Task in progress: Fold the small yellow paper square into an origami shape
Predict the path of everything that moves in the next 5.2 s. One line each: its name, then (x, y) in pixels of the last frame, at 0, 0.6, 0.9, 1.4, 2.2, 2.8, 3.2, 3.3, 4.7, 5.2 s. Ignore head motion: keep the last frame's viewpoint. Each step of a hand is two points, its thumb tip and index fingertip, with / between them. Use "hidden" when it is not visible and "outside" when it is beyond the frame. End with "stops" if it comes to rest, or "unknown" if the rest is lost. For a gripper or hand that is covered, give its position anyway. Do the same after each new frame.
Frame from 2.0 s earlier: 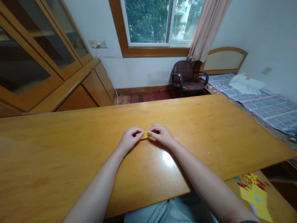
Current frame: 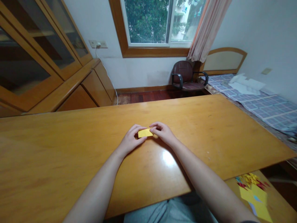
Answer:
left hand: (146, 137)/(147, 130) (146, 136)/(146, 129) (143, 132)/(143, 134) (145, 135)/(145, 137) (142, 132)/(142, 135) (137, 129)/(138, 129) (145, 135)/(144, 138) (144, 134)/(144, 138) (144, 135)/(143, 139) (139, 132)/(138, 136)
right hand: (151, 130)/(150, 128) (151, 131)/(150, 128) (150, 132)/(149, 130) (148, 135)/(148, 136) (149, 132)/(149, 134) (153, 129)/(153, 131) (148, 135)/(148, 137) (148, 135)/(148, 137) (149, 134)/(149, 136) (154, 127)/(153, 129)

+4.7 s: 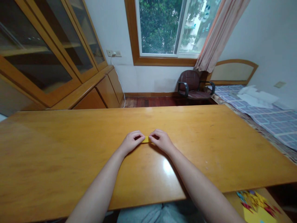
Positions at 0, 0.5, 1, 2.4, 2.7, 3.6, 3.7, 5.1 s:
small yellow origami paper: (146, 139) (146, 136) (147, 135) (149, 133) (149, 133) (149, 133) (149, 133) (147, 136)
left hand: (145, 137)/(144, 141) (141, 134)/(140, 138) (141, 133)/(141, 138) (144, 137)/(146, 130) (144, 137)/(145, 130) (144, 137)/(146, 130) (144, 137)/(146, 130) (144, 136)/(145, 137)
right hand: (150, 137)/(150, 139) (155, 131)/(154, 133) (153, 133)/(154, 136) (155, 131)/(155, 134) (155, 131)/(155, 134) (155, 131)/(155, 134) (155, 131)/(155, 134) (151, 136)/(150, 137)

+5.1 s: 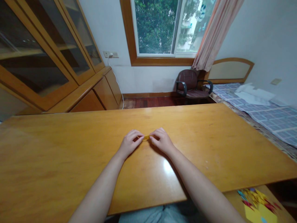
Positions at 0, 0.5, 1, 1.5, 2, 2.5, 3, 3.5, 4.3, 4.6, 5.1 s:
left hand: (143, 138)/(144, 138) (144, 139)/(145, 140) (141, 136)/(142, 138) (142, 136)/(142, 137) (142, 137)/(142, 139) (137, 134)/(138, 132) (145, 140)/(147, 133) (146, 140)/(146, 132) (145, 139)/(146, 133) (144, 138)/(146, 132) (140, 136)/(144, 132)
right hand: (150, 137)/(150, 138) (149, 139)/(148, 139) (155, 134)/(154, 135) (152, 135)/(151, 136) (151, 137)/(150, 138) (156, 132)/(155, 134) (153, 134)/(154, 136) (148, 139)/(150, 138) (149, 138)/(150, 138) (150, 137)/(149, 136) (151, 137)/(152, 140)

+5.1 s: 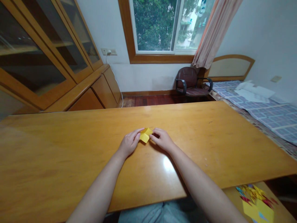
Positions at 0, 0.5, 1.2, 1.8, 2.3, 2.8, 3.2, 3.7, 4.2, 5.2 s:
left hand: (139, 135)/(144, 130) (140, 136)/(141, 134) (138, 134)/(138, 125) (136, 131)/(138, 125) (143, 138)/(139, 125) (141, 134)/(142, 130) (142, 134)/(143, 133) stops
right hand: (150, 136)/(151, 138) (150, 137)/(150, 139) (151, 136)/(145, 136) (149, 134)/(150, 135) (149, 134)/(151, 126) (147, 137)/(147, 128) (148, 135)/(147, 129) (149, 133)/(148, 130) (148, 135)/(147, 133) (148, 135)/(147, 135)

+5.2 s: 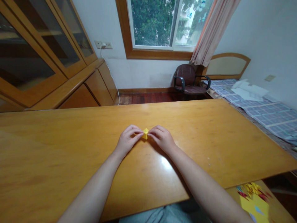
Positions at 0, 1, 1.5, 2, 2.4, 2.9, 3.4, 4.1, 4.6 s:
left hand: (142, 134)/(143, 134) (143, 136)/(144, 136) (143, 136)/(144, 137) (143, 137)/(145, 136) (145, 138)/(146, 130) (144, 136)/(143, 128) (145, 136)/(143, 128) (144, 135)/(144, 129) (145, 136)/(145, 131)

